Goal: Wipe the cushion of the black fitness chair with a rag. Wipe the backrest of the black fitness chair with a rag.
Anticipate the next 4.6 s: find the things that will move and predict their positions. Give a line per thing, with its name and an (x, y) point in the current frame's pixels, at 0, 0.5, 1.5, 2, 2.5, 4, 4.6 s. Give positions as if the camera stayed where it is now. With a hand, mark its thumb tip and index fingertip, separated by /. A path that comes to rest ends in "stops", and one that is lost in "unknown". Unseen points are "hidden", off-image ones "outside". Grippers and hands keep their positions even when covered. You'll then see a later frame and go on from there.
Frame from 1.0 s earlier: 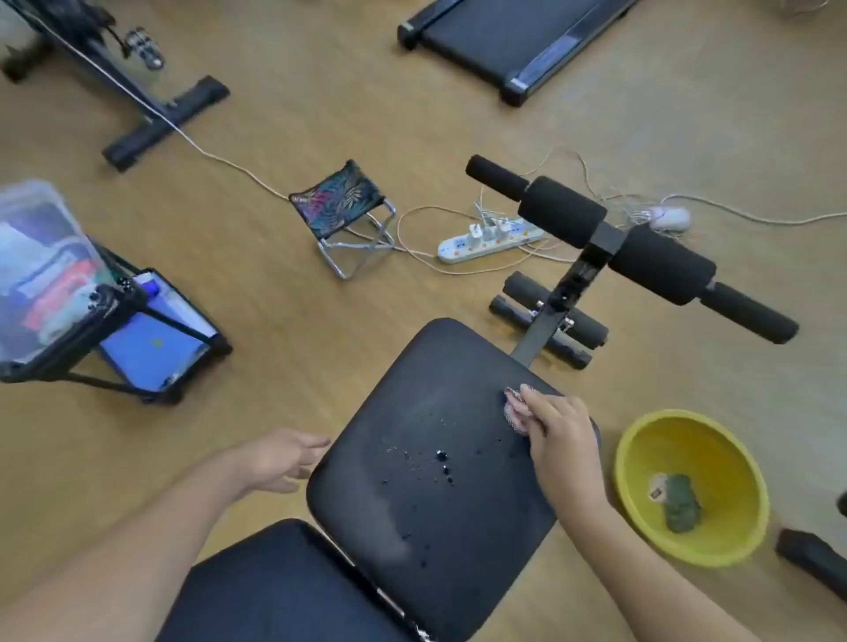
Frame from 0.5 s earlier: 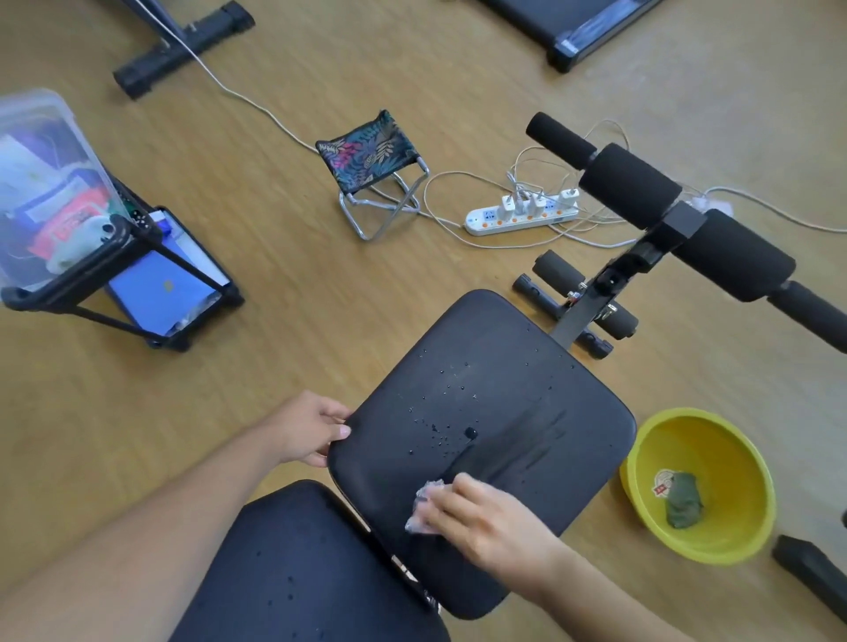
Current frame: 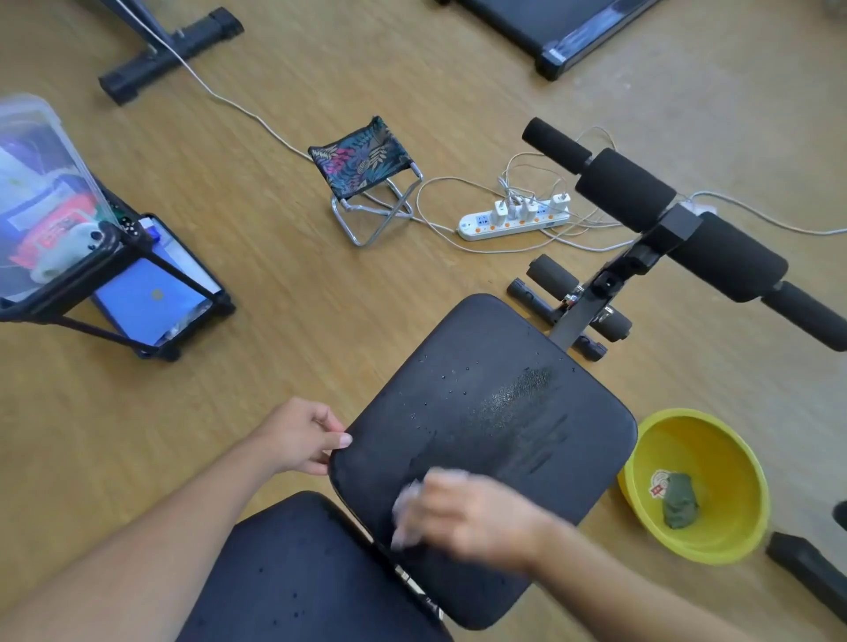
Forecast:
small pink-purple rag: (406, 514) (407, 402) (512, 375) (609, 398) (546, 426) (550, 453) outside
left hand: (346, 439)/(338, 443) (347, 438)/(338, 441) (342, 436)/(336, 441) (343, 439)/(341, 445) (342, 438)/(339, 442) (336, 440)/(335, 445) outside
right hand: (415, 515)/(413, 529) (411, 405)/(400, 407) (529, 380)/(515, 380) (628, 401)/(616, 403) (556, 436)/(546, 434) (553, 469)/(544, 468) outside

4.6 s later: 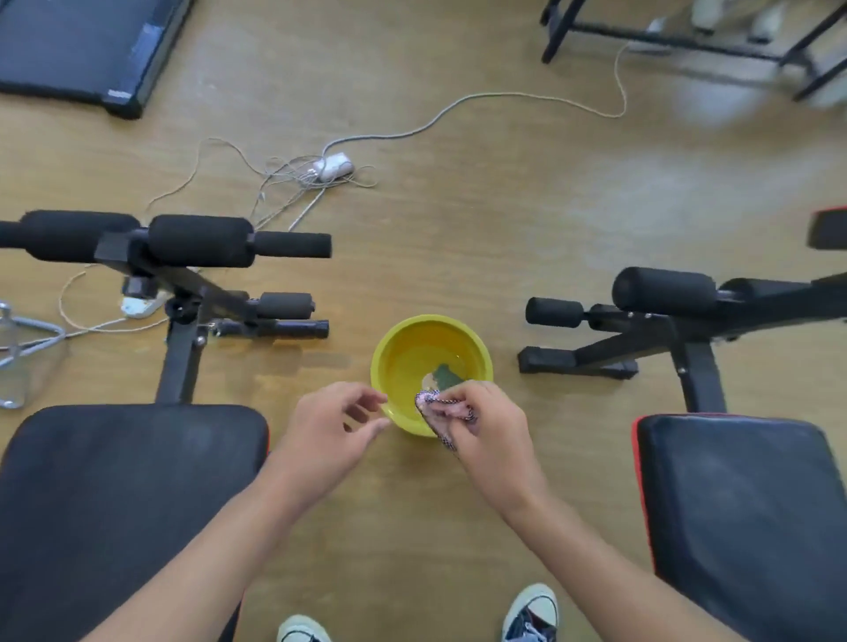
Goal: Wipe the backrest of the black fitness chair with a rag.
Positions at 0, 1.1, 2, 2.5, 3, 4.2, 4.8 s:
small pink-purple rag: (442, 413) (724, 454) (653, 510) (745, 518) (799, 563) (667, 514) (731, 427)
left hand: (385, 422)/(388, 407) (652, 440)/(671, 418) (644, 419)/(670, 419) (659, 452)/(674, 417) (656, 446)/(672, 417) (654, 451)/(668, 421) (650, 462)/(668, 426)
right hand: (446, 414)/(441, 405) (750, 465)/(718, 456) (673, 506)/(652, 505) (768, 515)/(765, 528) (824, 570)/(821, 582) (686, 526)/(686, 523) (770, 427)/(741, 421)

